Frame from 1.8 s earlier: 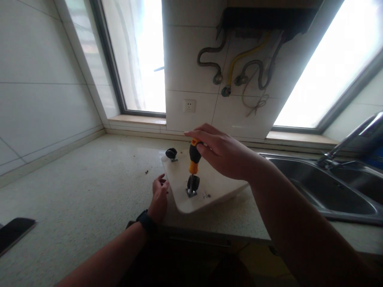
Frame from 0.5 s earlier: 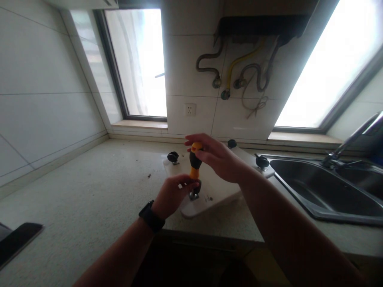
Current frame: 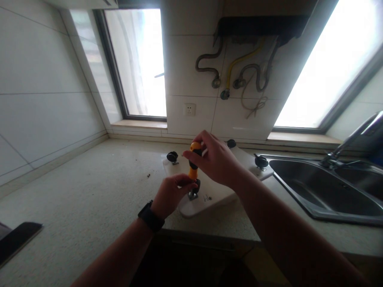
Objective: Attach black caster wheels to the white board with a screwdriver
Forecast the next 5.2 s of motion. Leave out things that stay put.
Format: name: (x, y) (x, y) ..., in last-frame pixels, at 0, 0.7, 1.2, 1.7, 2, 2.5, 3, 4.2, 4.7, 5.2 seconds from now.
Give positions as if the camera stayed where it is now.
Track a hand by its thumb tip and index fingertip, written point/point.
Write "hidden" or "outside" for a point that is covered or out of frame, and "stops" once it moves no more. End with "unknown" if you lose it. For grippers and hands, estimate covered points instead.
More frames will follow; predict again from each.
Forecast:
right hand: (187, 155)/(192, 146) (192, 156)/(186, 144) (183, 157)/(204, 148) (194, 159)/(183, 143) (182, 162)/(200, 150) (189, 163)/(186, 146) (189, 157)/(188, 146) (186, 158)/(196, 149) (186, 169)/(184, 154) (183, 160)/(188, 148)

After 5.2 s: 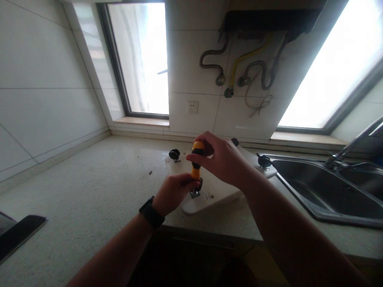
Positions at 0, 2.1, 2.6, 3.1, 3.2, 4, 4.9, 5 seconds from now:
orange and black screwdriver: (196, 167) (257, 226) (258, 216) (253, 195) (251, 192) (248, 193) (257, 199) (257, 198)
white board with casters: (215, 183) (219, 173) (210, 179) (213, 177) (211, 176) (206, 174) stops
black caster wheel: (198, 186) (195, 185) (213, 201) (231, 199) (231, 198) (234, 193) (239, 198) (239, 197)
left hand: (199, 184)/(200, 184) (176, 171)/(175, 178) (183, 196)/(179, 204) (201, 214)/(197, 225) (201, 216)/(199, 229) (203, 250)/(201, 259) (202, 266)/(202, 273) (201, 263)/(201, 271)
right hand: (187, 157)/(192, 145) (252, 192)/(253, 188) (249, 187)/(249, 178) (241, 170)/(240, 168) (238, 168)/(237, 167) (241, 198)/(230, 188) (242, 198)/(248, 195) (242, 198)/(248, 195)

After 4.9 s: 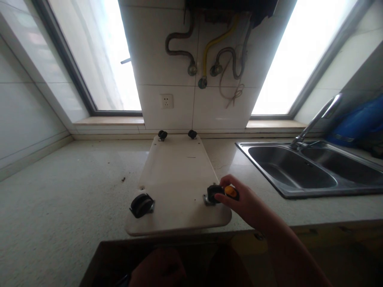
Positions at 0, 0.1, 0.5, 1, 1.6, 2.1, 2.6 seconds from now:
orange and black screwdriver: (230, 193) (230, 192) (255, 210) (257, 218) (259, 225) (250, 233) (246, 232)
left hand: (181, 273)/(182, 279) (181, 270)/(181, 277) (173, 259)/(173, 263) (121, 212)/(121, 214) (123, 180)/(122, 180) (123, 181)/(123, 183) (119, 183)/(124, 184)
right hand: (216, 195)/(223, 190) (216, 195)/(222, 190) (233, 186)/(236, 177) unknown

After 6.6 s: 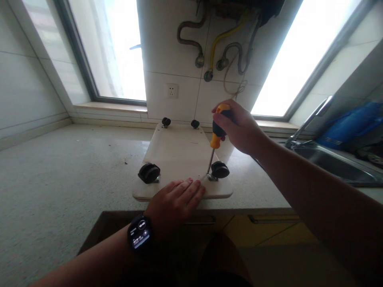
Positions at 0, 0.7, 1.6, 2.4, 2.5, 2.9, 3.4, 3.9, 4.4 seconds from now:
left hand: (194, 196)/(204, 189) (190, 196)/(191, 213) (188, 195)/(182, 208) (188, 195)/(182, 211) stops
right hand: (212, 116)/(214, 113) (213, 116)/(209, 112) (215, 119)/(218, 118) (218, 121)/(204, 112) (213, 121)/(210, 115) (218, 122)/(204, 114) (214, 119)/(209, 115) (213, 119)/(204, 115) (214, 120)/(210, 115)

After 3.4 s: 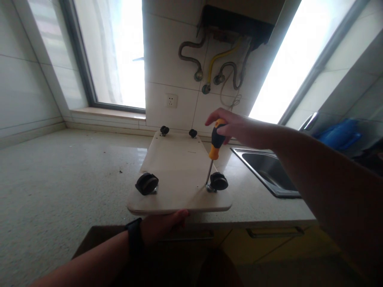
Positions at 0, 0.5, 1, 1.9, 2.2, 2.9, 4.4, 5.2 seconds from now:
right hand: (214, 131)/(208, 127) (213, 131)/(204, 127) (213, 132)/(209, 127) (209, 134)/(218, 132) (215, 137)/(205, 127) (208, 137)/(212, 130) (216, 133)/(205, 118) (215, 134)/(206, 116)

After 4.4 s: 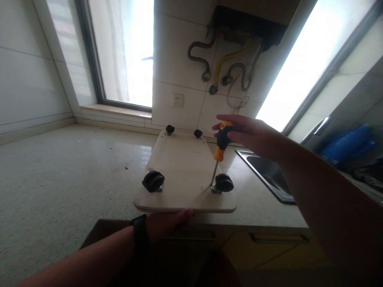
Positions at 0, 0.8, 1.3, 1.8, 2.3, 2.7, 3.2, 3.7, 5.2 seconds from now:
orange and black screwdriver: (220, 152) (220, 152) (221, 152) (222, 152) (222, 153) (235, 144) (246, 180) (235, 200) (229, 211)
small dark screw: (126, 168) (126, 168) (126, 168) (126, 168) (126, 168) (126, 168) (126, 168) (126, 168) (175, 189)
left hand: (190, 208)/(185, 223) (191, 208)/(185, 222) (192, 208)/(184, 224) (192, 208)/(185, 222) (192, 207)/(185, 223) (194, 208)/(196, 226) (147, 255)/(130, 278) (126, 166)/(125, 165) (172, 191)/(173, 180)
right hand: (225, 134)/(215, 119) (225, 135)/(216, 117) (219, 136)/(223, 129) unknown

